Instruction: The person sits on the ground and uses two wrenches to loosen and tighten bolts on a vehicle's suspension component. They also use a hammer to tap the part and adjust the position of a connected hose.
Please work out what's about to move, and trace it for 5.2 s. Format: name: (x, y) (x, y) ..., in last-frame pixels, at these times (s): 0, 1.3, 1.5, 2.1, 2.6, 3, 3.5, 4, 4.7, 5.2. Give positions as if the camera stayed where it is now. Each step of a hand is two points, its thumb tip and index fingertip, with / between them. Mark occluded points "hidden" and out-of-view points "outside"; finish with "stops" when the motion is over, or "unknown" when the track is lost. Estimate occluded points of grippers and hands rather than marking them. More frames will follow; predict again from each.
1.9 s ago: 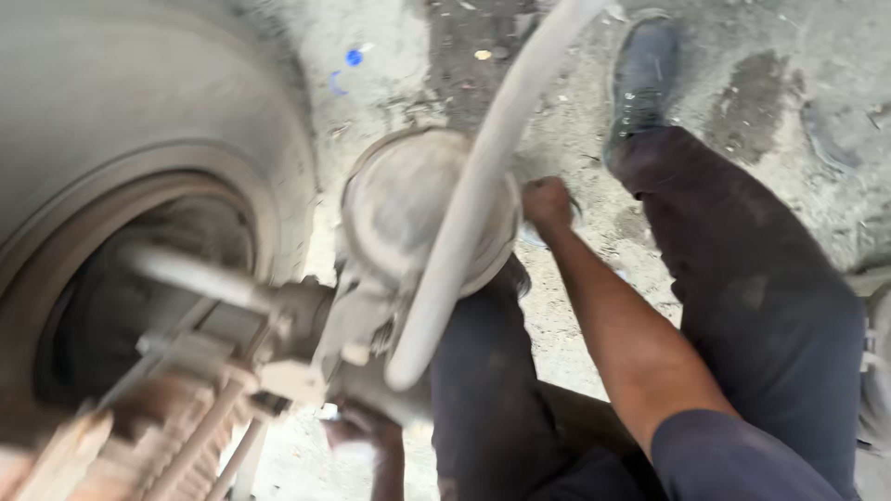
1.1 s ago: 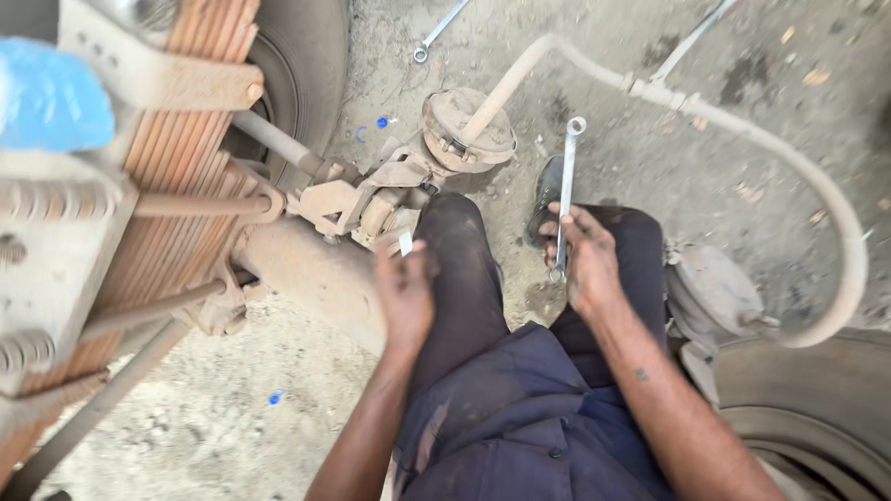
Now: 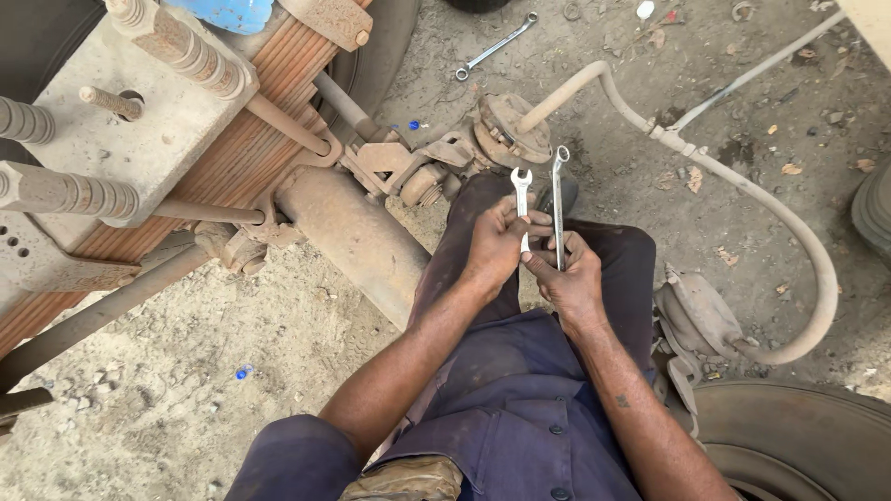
short open-end wrench: (522, 206) (502, 125) (501, 125) (499, 124) (497, 123) (499, 124) (501, 124) (503, 125) hidden hidden
long offset ring wrench: (558, 209) (580, 207) (579, 205) (574, 208) (573, 208) (572, 209) (567, 211) (566, 218) (558, 212) (546, 209)
left hand: (530, 216)/(536, 198) (485, 135)/(487, 130) (488, 129)/(488, 123) (488, 119)/(488, 112) (483, 135)/(492, 125) (485, 132)/(488, 122) (485, 135)/(488, 124) (499, 135)/(495, 129) (503, 142)/(498, 136) (495, 149)/(492, 145)
right hand: (526, 254)/(547, 247) (565, 236)/(567, 240) (563, 235)/(563, 239) (564, 235)/(559, 236) (562, 234)/(558, 236) (561, 233)/(557, 234) (558, 236)/(553, 234) (568, 238)/(558, 221) (560, 222)/(550, 210) (545, 216)/(546, 200)

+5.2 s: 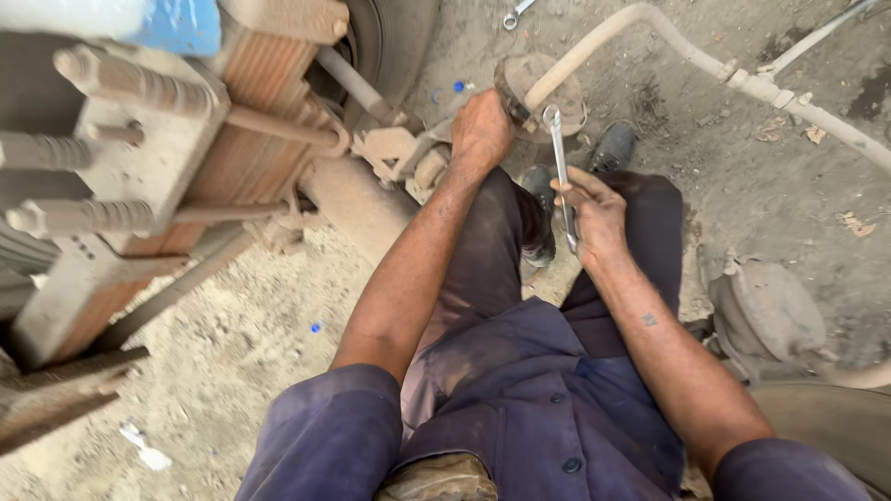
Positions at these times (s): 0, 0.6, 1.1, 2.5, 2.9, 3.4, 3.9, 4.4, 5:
short open-end wrench: hidden (511, 103) (509, 104) (498, 144) (494, 155) (519, 104) (514, 102) stops
long offset ring wrench: (562, 178) (581, 165) (545, 202) (531, 189) (526, 189) (554, 153) (623, 65) (640, 69) (539, 171)
left hand: (501, 116)/(499, 111) (510, 112)/(501, 112) (507, 114)/(509, 109) (523, 107)/(513, 99) (523, 108)/(515, 107) (518, 106)/(511, 114) (516, 110)/(515, 113) (509, 111)/(501, 127) (507, 115)/(502, 128)
right hand: (562, 186)/(562, 168) (572, 169)/(564, 172) (556, 187)/(540, 189) (543, 170)/(525, 183) (539, 164)/(522, 171) (535, 157)/(534, 140) (614, 62)/(598, 81) (628, 65)/(612, 77) (521, 168)/(539, 157)

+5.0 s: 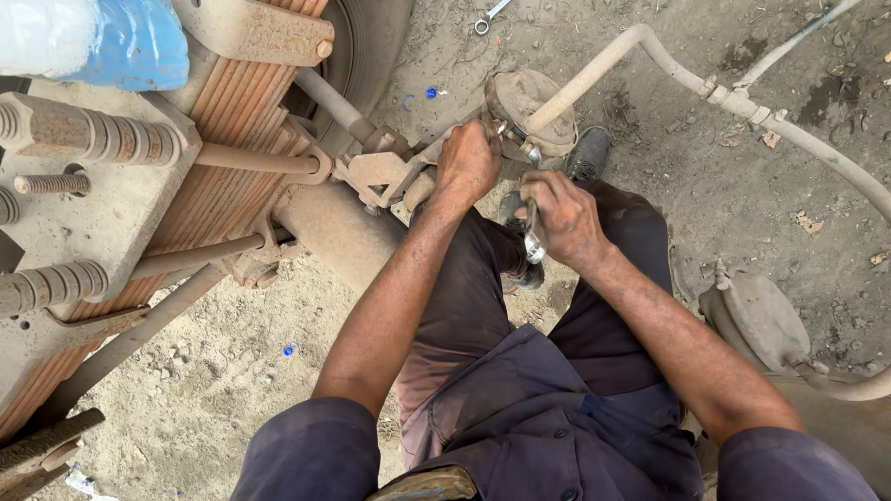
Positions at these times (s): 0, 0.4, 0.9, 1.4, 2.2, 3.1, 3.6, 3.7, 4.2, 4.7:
long offset ring wrench: (533, 206) (613, 113) (626, 94) (549, 206) (591, 106) (529, 206) (598, 100) (593, 108) (589, 170) (534, 203)
left hand: (497, 141)/(490, 153) (499, 143)/(503, 144) (500, 145)/(500, 136) (494, 155)/(498, 133) (496, 157)/(501, 137) (498, 146)/(495, 149) (500, 157)/(504, 136) (501, 155)/(504, 133) (499, 154)/(500, 155) (497, 158)/(500, 156)
right hand: (515, 203)/(533, 191) (598, 115)/(575, 127) (629, 79)/(602, 105) (526, 196)/(536, 194) (606, 83)/(580, 102) (503, 199)/(524, 188) (612, 86)/(583, 104) (608, 85)/(580, 108) (579, 169)/(561, 169) (511, 193)/(526, 190)

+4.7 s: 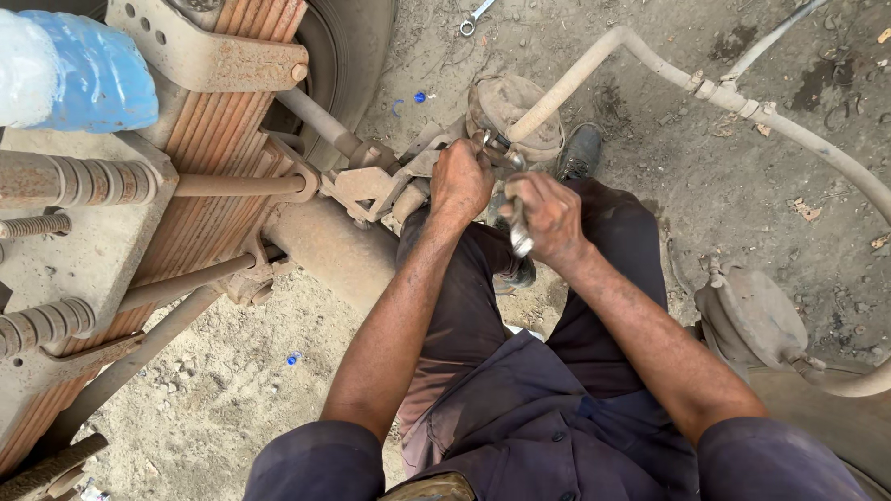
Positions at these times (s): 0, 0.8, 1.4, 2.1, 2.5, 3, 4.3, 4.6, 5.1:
long offset ring wrench: (518, 209) (569, 107) (551, 182) (587, 107) (574, 114) (534, 203) (530, 197) (523, 198) (569, 116)
left hand: (481, 164)/(484, 162) (483, 155)/(483, 133) (480, 160)/(479, 146) (482, 159)/(488, 146) (481, 160)/(482, 136) (483, 167)/(483, 159) (482, 168)/(480, 166) (479, 165)/(487, 163) (481, 169)/(481, 149)
right hand: (495, 200)/(510, 196) (587, 95)/(569, 100) (538, 178)/(531, 180) (581, 111)/(553, 125) (583, 94)/(564, 109) (522, 190)/(520, 194) (517, 186)/(518, 190) (503, 179)/(505, 193) (584, 96)/(564, 107)

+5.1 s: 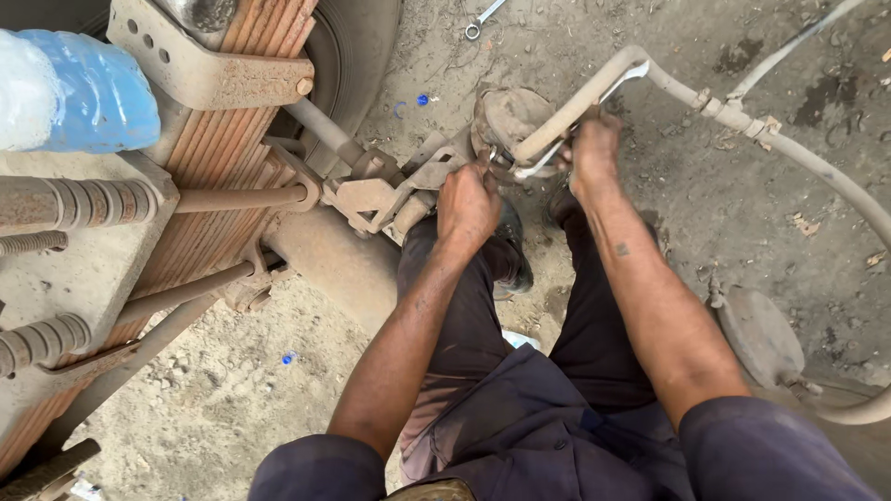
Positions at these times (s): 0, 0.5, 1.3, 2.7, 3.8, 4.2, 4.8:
short open-end wrench: (490, 157) (488, 161) (489, 160) (487, 159) (446, 219) (305, 280) (307, 251)
long offset ring wrench: (579, 122) (553, 210) (584, 119) (510, 236) (511, 213) (341, 255) (332, 257)
left hand: (489, 178)/(488, 157) (487, 178)/(488, 164) (488, 175)/(487, 148) (486, 176)/(484, 154) (459, 217)/(458, 214) (331, 279)/(326, 260) (323, 251)/(309, 242)
right hand: (596, 103)/(575, 114) (541, 197)/(535, 195) (606, 109)/(582, 106) (485, 224)/(508, 213) (526, 193)/(508, 209) (350, 250)/(355, 259) (347, 251)/(359, 251)

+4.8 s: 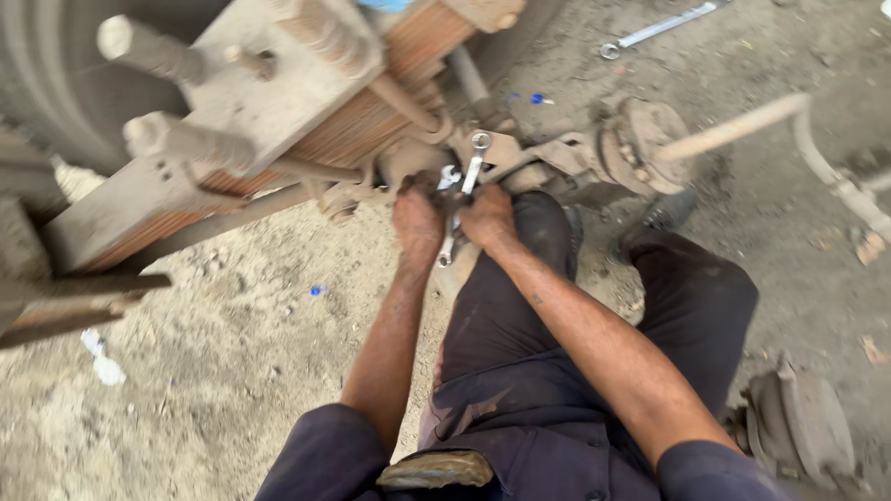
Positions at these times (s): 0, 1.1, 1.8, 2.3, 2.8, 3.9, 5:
short open-end wrench: (445, 181) hidden (435, 164) stops
long offset ring wrench: (464, 195) hidden (465, 168) stops
wooden-handled hammer: outside outside outside outside outside outside (528, 80)
left hand: (442, 191)/(434, 179) (659, 129)/(640, 127) (672, 140)/(644, 143) (671, 145)/(649, 148) (657, 149)/(635, 151) (648, 101)/(630, 114) outside
right hand: (458, 201)/(467, 206) (682, 168)/(676, 170) (662, 164)/(653, 168) (663, 169)/(657, 170) (654, 172)/(649, 171) (682, 187)/(662, 195) (679, 184)/(659, 195)

